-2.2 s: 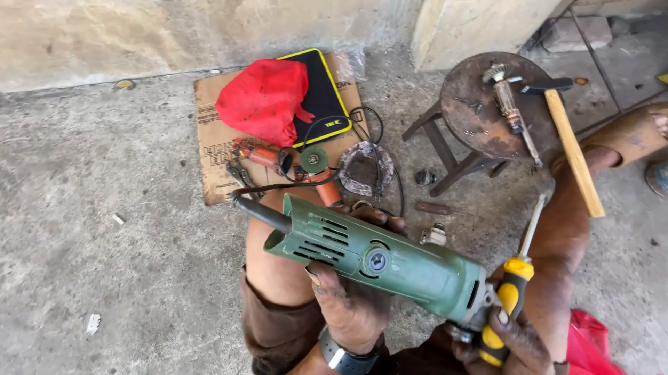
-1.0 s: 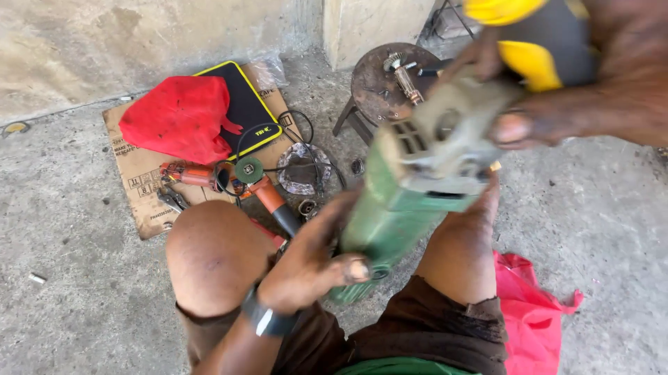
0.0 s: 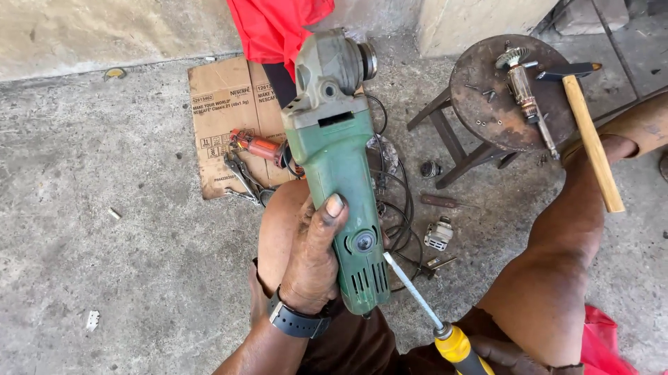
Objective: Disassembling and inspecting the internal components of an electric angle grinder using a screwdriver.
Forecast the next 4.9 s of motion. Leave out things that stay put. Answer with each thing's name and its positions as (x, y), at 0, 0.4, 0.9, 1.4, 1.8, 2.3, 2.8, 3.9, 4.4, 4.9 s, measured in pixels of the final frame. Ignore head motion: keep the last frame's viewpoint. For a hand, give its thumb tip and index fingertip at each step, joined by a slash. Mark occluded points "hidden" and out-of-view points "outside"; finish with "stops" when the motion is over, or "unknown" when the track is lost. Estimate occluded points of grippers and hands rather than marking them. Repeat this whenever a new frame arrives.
green angle grinder: (337, 170) (350, 170) (362, 172) (367, 177) (358, 174) (350, 178) (342, 175) (327, 176) (330, 174) (347, 176)
yellow and black screwdriver: (451, 342) (449, 338) (451, 330) (461, 329) (460, 326) (472, 320) (466, 313) (467, 323) (458, 316) (486, 305)
left hand: (337, 206)/(354, 187) (367, 213)/(358, 191) (379, 222)/(366, 180) (384, 233)/(364, 182) (368, 222)/(356, 182) (364, 225)/(355, 192) (350, 214)/(351, 197) (319, 201)/(343, 190) (324, 201)/(342, 190) (361, 224)/(355, 194)
right hand: (480, 374)/(479, 336) outside/(507, 346) outside/(483, 340) outside/(494, 335) outside/(479, 325) outside/(491, 319) outside/(486, 302) outside/(501, 347) outside/(482, 350) outside/(513, 321)

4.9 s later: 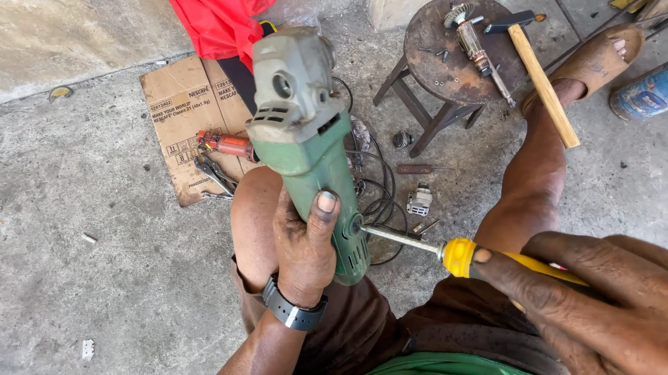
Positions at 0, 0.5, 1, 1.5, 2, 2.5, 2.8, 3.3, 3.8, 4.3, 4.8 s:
green angle grinder: (308, 156) (318, 161) (322, 162) (310, 160) (308, 158) (311, 162) (308, 163) (306, 162) (303, 159) (297, 163) (299, 163)
yellow and black screwdriver: (458, 257) (452, 241) (452, 251) (468, 272) (448, 294) (452, 286) (448, 281) (447, 278) (447, 274) (450, 280) (459, 277)
left hand: (327, 201)/(320, 174) (336, 203)/(326, 171) (341, 207)/(324, 166) (326, 203)/(324, 174) (326, 202)/(322, 173) (334, 214)/(322, 174) (330, 211)/(322, 177) (328, 209)/(320, 174) (324, 205)/(319, 174) (319, 212)/(320, 183) (321, 215)/(319, 181)
right hand: (517, 318)/(483, 267) (512, 277)/(481, 226) (507, 286)/(480, 252) (505, 325)/(501, 274) (483, 359)/(476, 304) (496, 331)/(484, 281) (495, 331)/(471, 269) (490, 315)/(459, 282) (482, 306)/(466, 273) (496, 325)/(471, 271) (530, 331)/(490, 272)

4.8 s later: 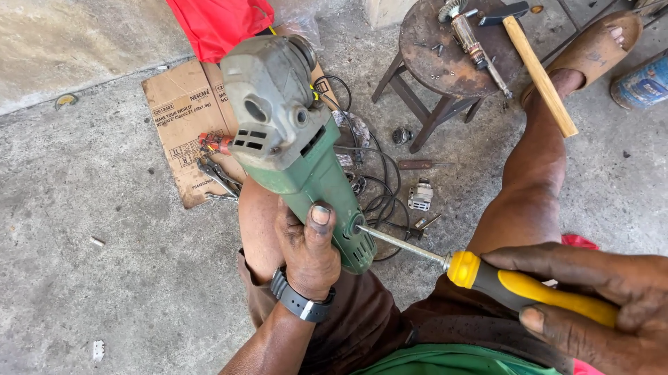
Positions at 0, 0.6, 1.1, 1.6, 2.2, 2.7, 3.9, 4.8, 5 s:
green angle grinder: (297, 159) (299, 159) (296, 164) (289, 171) (266, 57) (238, 53) (365, 114) (401, 149) (403, 152)
yellow and black screwdriver: (463, 270) (482, 275) (472, 270) (450, 259) (453, 205) (446, 189) (462, 176) stops
left hand: (321, 210)/(319, 177) (306, 198)/(315, 173) (285, 188)/(323, 172) (263, 187)/(317, 159) (288, 95)/(321, 61) (242, 77)/(273, 64) (360, 176)/(320, 125) (397, 194)/(386, 121) (397, 198)/(385, 124)
right hand: (535, 322)/(494, 264) (536, 331)/(521, 271) (514, 325)/(508, 274) (483, 303)/(478, 266) (466, 224)/(460, 212) (440, 203)/(452, 192) (347, 165)/(367, 115) (386, 201)/(411, 157) (390, 200)/(412, 155)

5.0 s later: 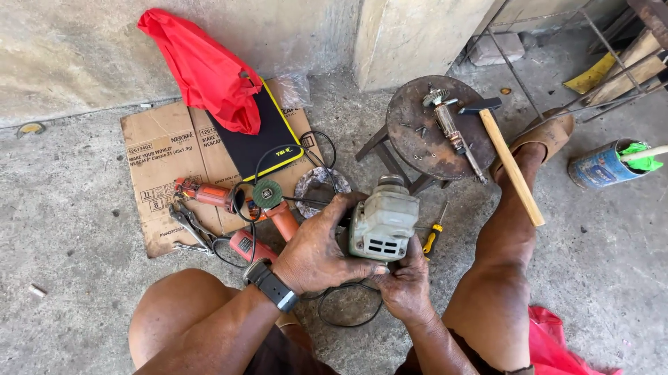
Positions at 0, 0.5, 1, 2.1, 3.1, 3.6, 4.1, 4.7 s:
green angle grinder: (381, 226) (380, 239) (382, 244) (352, 260) (108, 223) (133, 210) (158, 197) (308, 245)
silver metal gear housing: (394, 255) (394, 255) (394, 255) (394, 255) (394, 255) (394, 255) (395, 255) (392, 233)
left hand: (373, 275)/(366, 201) (373, 277)/(361, 209) (373, 280)/(363, 211) (362, 244)/(351, 209) (67, 196)/(94, 186) unknown
right hand: (366, 269)/(389, 226) (367, 273)/(385, 238) (371, 279)/(390, 248) (342, 302)/(341, 267) (340, 269)/(346, 249) (315, 250)/(335, 230) (398, 249)/(415, 252) (402, 235)/(389, 193)

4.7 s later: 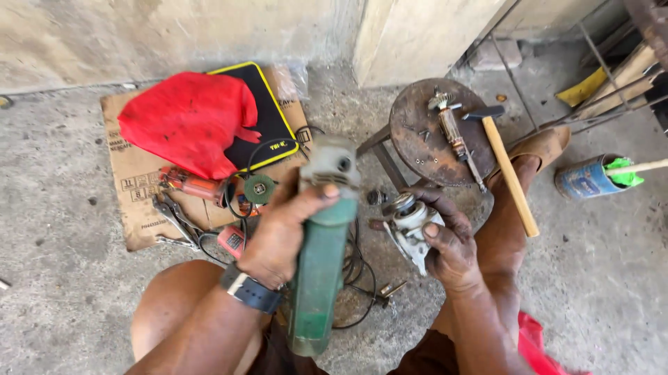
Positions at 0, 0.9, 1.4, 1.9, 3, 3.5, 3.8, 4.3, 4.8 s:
green angle grinder: (324, 240) (318, 254) (321, 259) (325, 255) (326, 253) (323, 246) (319, 241) (306, 222) (313, 238)
silver metal gear housing: (413, 229) (397, 222) (399, 220) (399, 215) (419, 219) (419, 288) (419, 279) (418, 270) (428, 271)
left hand: (346, 195)/(330, 166) (318, 201)/(323, 179) (325, 195)/(336, 191) (311, 186)/(331, 174) (315, 182)/(330, 174) (283, 172)/(332, 175) (281, 173)/(323, 183) (260, 150)/(300, 161) (244, 173)/(334, 176)
right hand: (422, 232)/(405, 188) (395, 201)/(383, 181) (384, 191)/(386, 186) (382, 186)/(385, 181) (412, 197)/(407, 192) (431, 265)/(421, 274) (431, 253)/(420, 267) (425, 246)/(418, 261) (442, 255)/(417, 247)

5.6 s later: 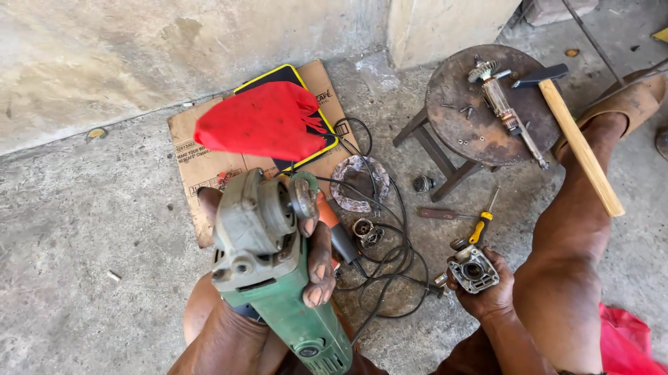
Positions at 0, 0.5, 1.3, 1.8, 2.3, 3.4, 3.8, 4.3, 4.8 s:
green angle grinder: (277, 281) (296, 274) (330, 249) (332, 240) (312, 233) (169, 212) (151, 211) (137, 192) (178, 134)
silver metal gear housing: (471, 268) (466, 270) (466, 267) (468, 266) (464, 263) (433, 242) (432, 242) (441, 241) (441, 241)
left hand: (204, 194)/(318, 215) (217, 199)/(325, 226) (272, 180)/(344, 180) (287, 165)/(327, 171) (245, 166)/(309, 168) (133, 198)/(146, 187) (114, 191)/(127, 186) (107, 201)/(126, 178) (130, 150)/(137, 142)
right hand: (490, 248)/(460, 243) (484, 251)/(459, 244) (483, 249)/(470, 246) (489, 246)/(463, 252) (483, 248)/(465, 246) (430, 246)/(451, 239) (428, 246)/(452, 236) (529, 211)/(524, 202) (590, 248)/(577, 237)

